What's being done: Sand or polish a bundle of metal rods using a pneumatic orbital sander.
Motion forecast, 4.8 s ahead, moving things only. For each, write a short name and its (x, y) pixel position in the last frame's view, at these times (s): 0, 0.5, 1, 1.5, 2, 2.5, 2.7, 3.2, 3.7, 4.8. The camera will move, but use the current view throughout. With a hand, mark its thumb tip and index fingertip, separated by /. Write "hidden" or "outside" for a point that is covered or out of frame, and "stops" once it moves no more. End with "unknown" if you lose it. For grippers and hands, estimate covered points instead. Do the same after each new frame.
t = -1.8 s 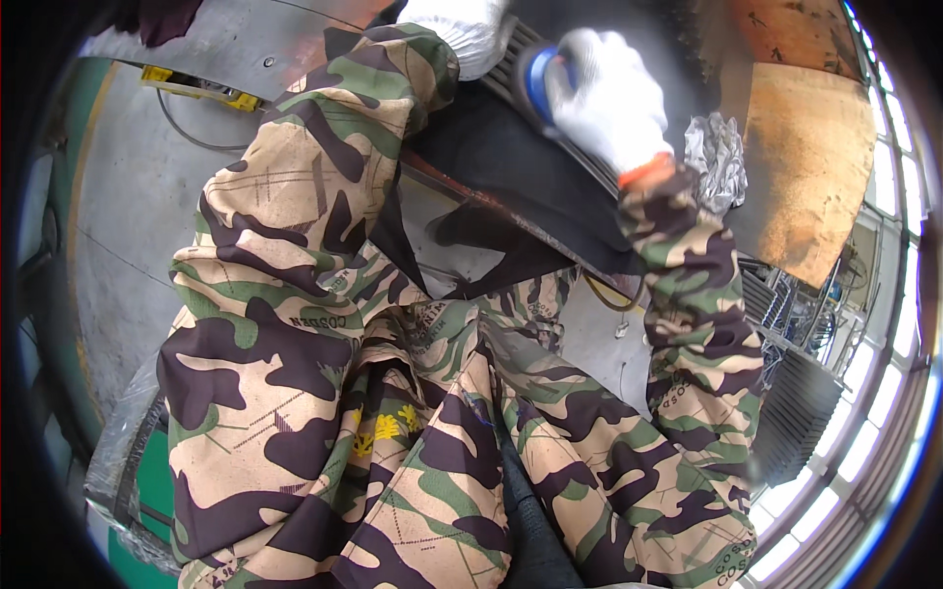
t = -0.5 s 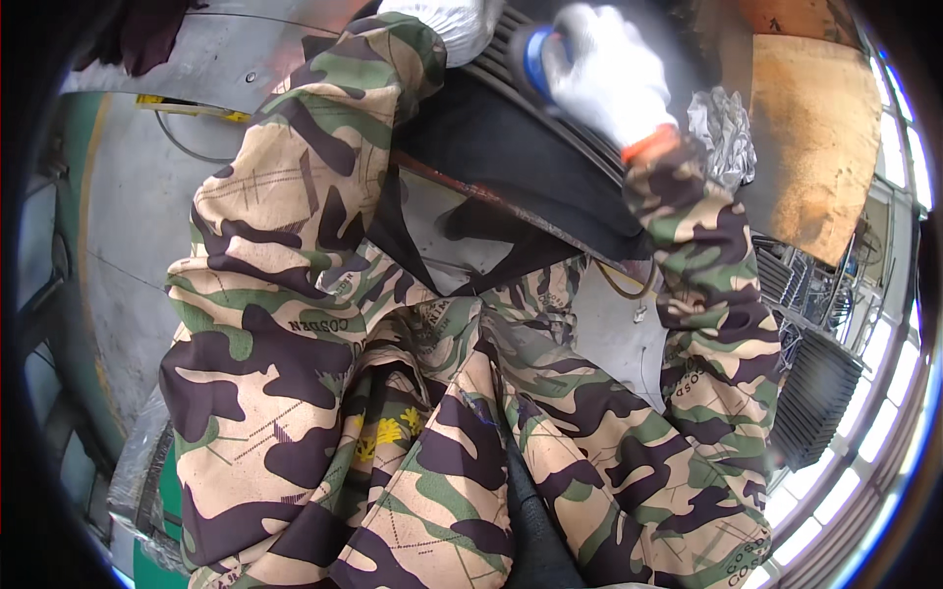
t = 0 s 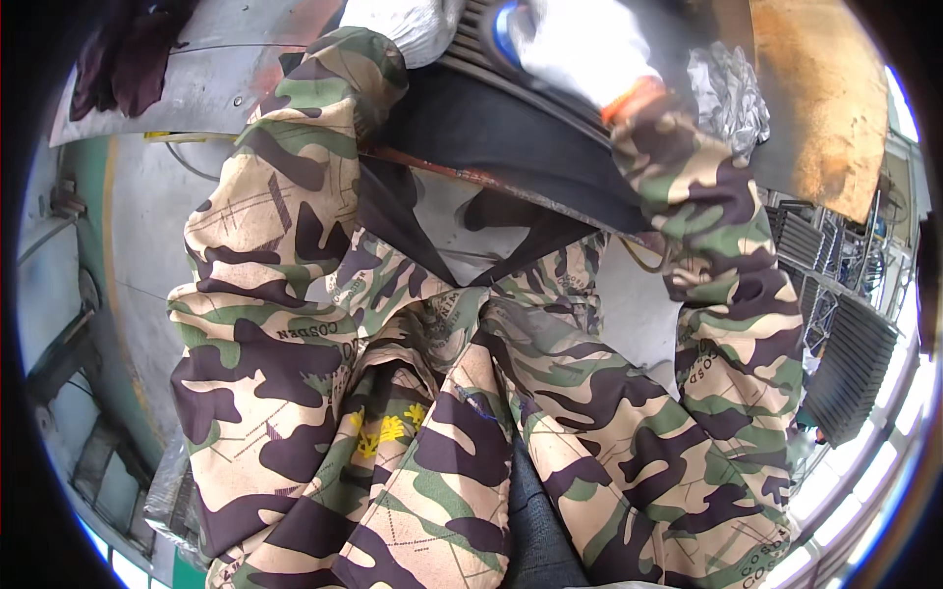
blue pneumatic orbital sander: (510, 32) (513, 50) (507, 34) (498, 46) (502, 46) (515, 38) (520, 64) (554, 46) (549, 38) (533, 63)
bundle of metal rods: (486, 56) (480, 54) (479, 59) (474, 56) (476, 50) (484, 50) (481, 50) (502, 56) (506, 59) (494, 69)
left hand: outside (449, 5)/outside (449, 9)/outside (448, 4)/outside (451, 4)/outside outside outside outside outside (465, 9)/outside
right hand: (522, 11)/(538, 1) (527, 23)/(541, 12) (522, 12)/(536, 1) (512, 19)/(528, 7) (513, 20)/(531, 8) (531, 20)/(547, 8) (536, 36)/(549, 24) (572, 29)/(587, 22) (568, 19)/(580, 7) (546, 44)/(554, 29)

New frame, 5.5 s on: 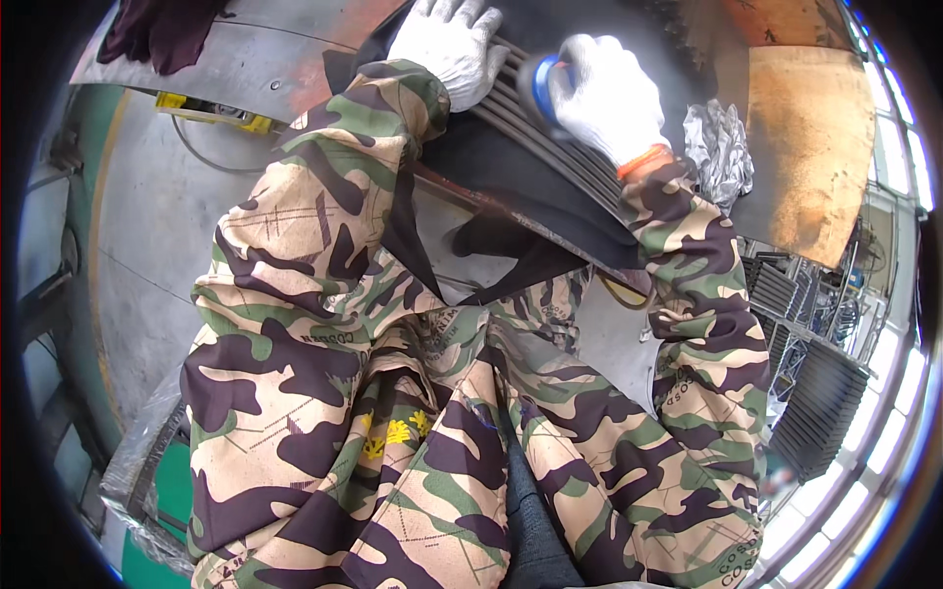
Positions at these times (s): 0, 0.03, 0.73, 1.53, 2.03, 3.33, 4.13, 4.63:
blue pneumatic orbital sander: (548, 88) (556, 90) (536, 96) (532, 84) (526, 111) (613, 156) (563, 93) (541, 108)
bundle of metal rods: (517, 103) (523, 104) (506, 105) (494, 98) (498, 90) (523, 124) (510, 118) (497, 112)
left hand: (494, 45)/(487, 4) (497, 47)/(489, 6) (485, 53)/(481, 13) (476, 51)/(486, 17) (497, 48)/(506, 17) (474, 47)/(487, 25) (468, 54)/(481, 20) (472, 65)/(481, 30)
right hand: (554, 79)/(563, 62) (559, 78)/(568, 62) (546, 84)/(557, 65) (545, 73)/(557, 62) (542, 97)/(551, 78) (629, 145)/(640, 131) (585, 86)/(592, 77) (564, 96)/(568, 75)

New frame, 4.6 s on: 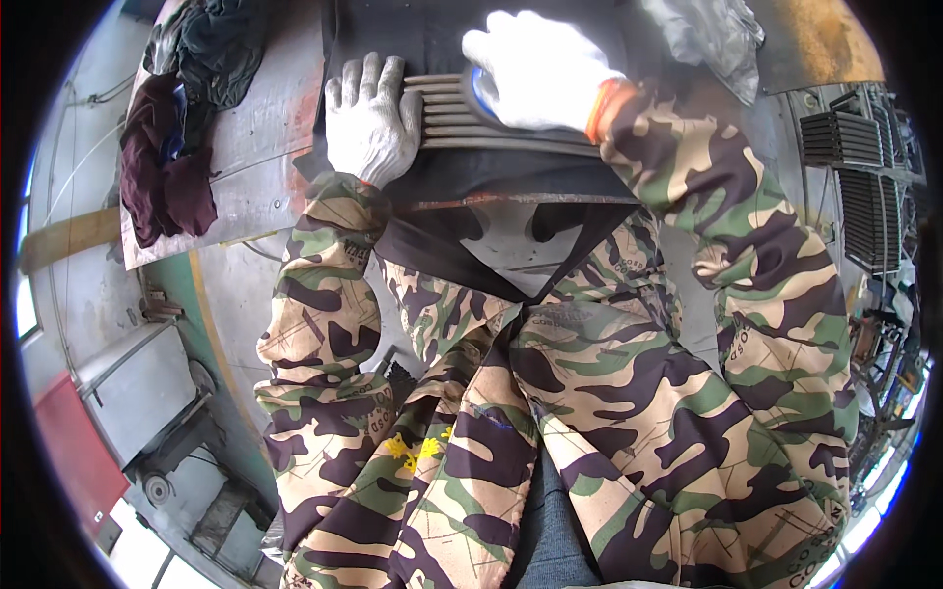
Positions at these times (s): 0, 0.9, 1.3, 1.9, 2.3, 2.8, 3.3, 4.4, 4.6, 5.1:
blue pneumatic orbital sander: (482, 90) (528, 99) (525, 86) (481, 81) (550, 56) (527, 78) (527, 52) (493, 49) (507, 81) (550, 81)
bundle of metal rods: (461, 113) (483, 110) (495, 100) (456, 85) (478, 73) (470, 76) (497, 75) (477, 83) stops
left hand: (411, 92)/(397, 61) (419, 84)/(401, 55) (417, 68)/(401, 43) (407, 54)/(406, 35) (383, 41)/(377, 21) (370, 42)/(368, 24) (382, 40)/(376, 22) (389, 49)/(366, 31) (387, 52)/(366, 34) (381, 45)/(367, 30)
right hand: (490, 67)/(485, 44) (541, 71)/(538, 48) (511, 62)/(508, 42) (494, 46)/(502, 30) (550, 24)/(557, 9) (533, 39)/(539, 23) (512, 22)/(520, 9) (498, 33)/(501, 17) (517, 59)/(515, 39) (558, 62)/(558, 43)

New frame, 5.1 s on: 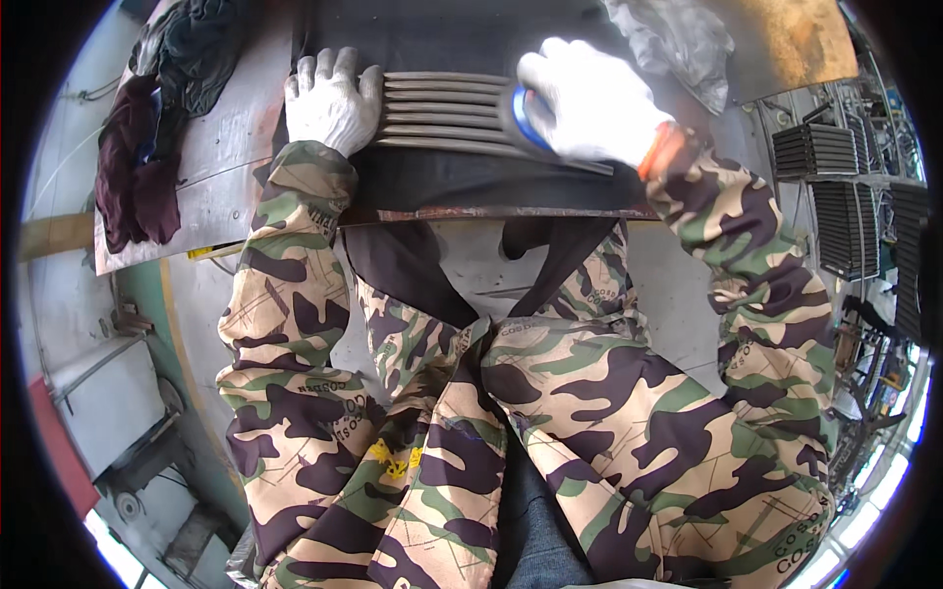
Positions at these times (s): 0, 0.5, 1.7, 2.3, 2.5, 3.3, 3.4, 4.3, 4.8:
blue pneumatic orbital sander: (529, 113) (526, 95) (695, 123) (680, 146) (734, 168) stops
bundle of metal rods: (457, 112) (457, 110) (454, 116) (410, 135) (398, 140) (497, 132) (499, 121) (481, 111) (472, 115)
left hand: (372, 71)/(360, 55) (381, 68)/(376, 49) (473, 156)/(480, 72) (375, 174)/(357, 86) (319, 181)/(283, 104) (424, 164)/(408, 77) (429, 160)/(407, 78) (384, 132)/(357, 75) (391, 159)/(357, 81)
right hand: (537, 96)/(538, 78) (516, 79)/(519, 62) (681, 103)/(689, 90) (675, 126)/(685, 100) (592, 156)/(610, 102) (610, 180)/(599, 114) (612, 160)/(600, 98) (576, 153)/(609, 92) (557, 130)/(585, 72)

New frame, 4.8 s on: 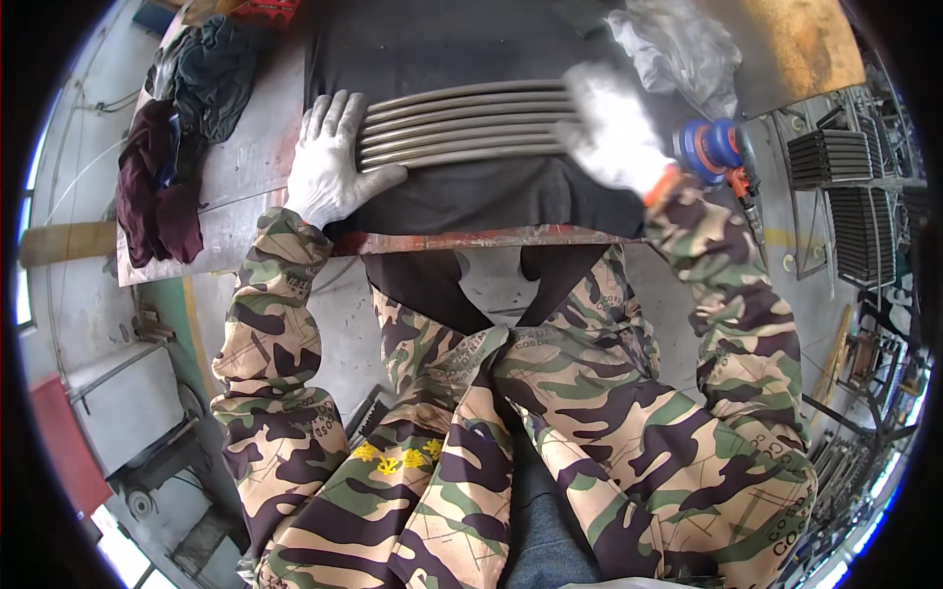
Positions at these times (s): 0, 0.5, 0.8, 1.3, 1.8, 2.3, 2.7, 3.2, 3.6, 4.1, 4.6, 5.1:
blue pneumatic orbital sander: (710, 150) (691, 146) (700, 143) (414, 162) (371, 149) (388, 142) (384, 161) (413, 138) (384, 156) (403, 126) (383, 158) hidden
bundle of metal rods: (466, 124) (461, 126) (469, 125) (436, 127) (439, 127) (453, 122) (443, 128) (461, 122) (457, 119) (470, 116) (453, 118) (417, 123)
left hand: (392, 172)/(353, 99) (386, 167)/(349, 101) (382, 141)/(355, 100) (382, 127)/(355, 99) (397, 117)/(358, 84) (411, 101)/(375, 68) (398, 108)/(361, 76) (405, 96)/(372, 73) (400, 88)/(368, 67) (416, 108)/(386, 71) (398, 96)/(368, 67) (391, 105)/(377, 74)
right hand: (552, 132)/(576, 71) (695, 130)/(707, 103) (714, 124)/(720, 105) (496, 105)/(499, 81) (453, 77)/(458, 55) (465, 73)/(472, 51) (455, 83)/(462, 60) (474, 73)/(479, 53) (448, 67)/(456, 48) (461, 49)/(469, 36) (440, 68)/(450, 52) (446, 97)/(450, 82)

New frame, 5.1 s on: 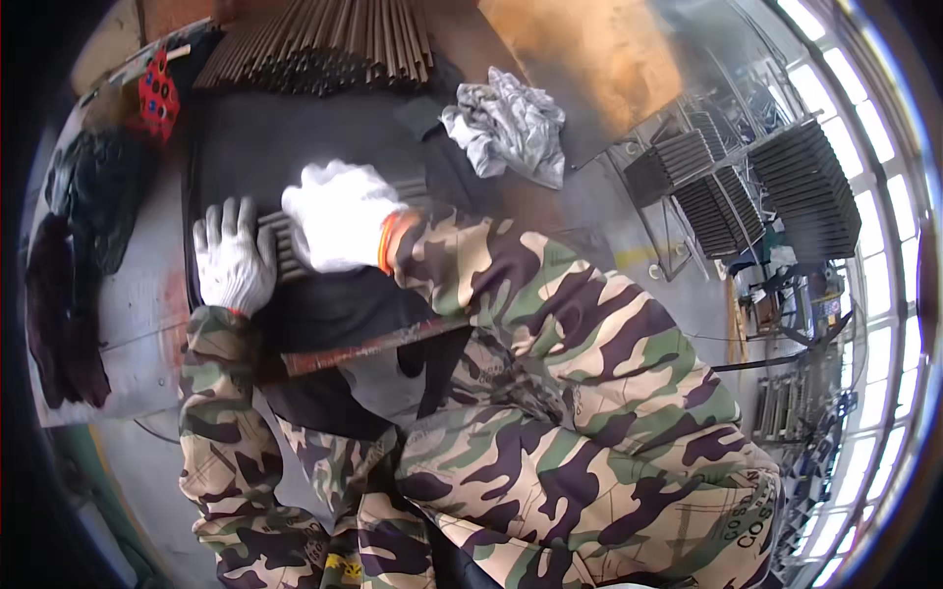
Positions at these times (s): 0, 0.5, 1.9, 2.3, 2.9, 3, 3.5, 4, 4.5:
blue pneumatic orbital sander: hidden hidden (310, 207) (312, 224) (325, 213) (334, 215) hidden hidden hidden
bundle of metal rods: (284, 243) (286, 234) (311, 245) (316, 257) (318, 251) (326, 245) (300, 241) (276, 245) (319, 244)
left hand: (260, 228)/(245, 195) (256, 220)/(239, 189) (265, 225)/(251, 202) (268, 244)/(251, 213) (268, 239)/(252, 208) (268, 233)/(260, 199) (235, 233)/(225, 201) (231, 230)/(220, 201) (260, 246)/(243, 212)
right hand: (308, 218)/(310, 202) (313, 219)/(305, 191) (303, 170)/(308, 156) (306, 186)/(311, 170) (324, 175)/(328, 161) (327, 172)/(331, 157) (337, 186)/(344, 167) (332, 194)/(338, 178) (342, 198)/(338, 178)

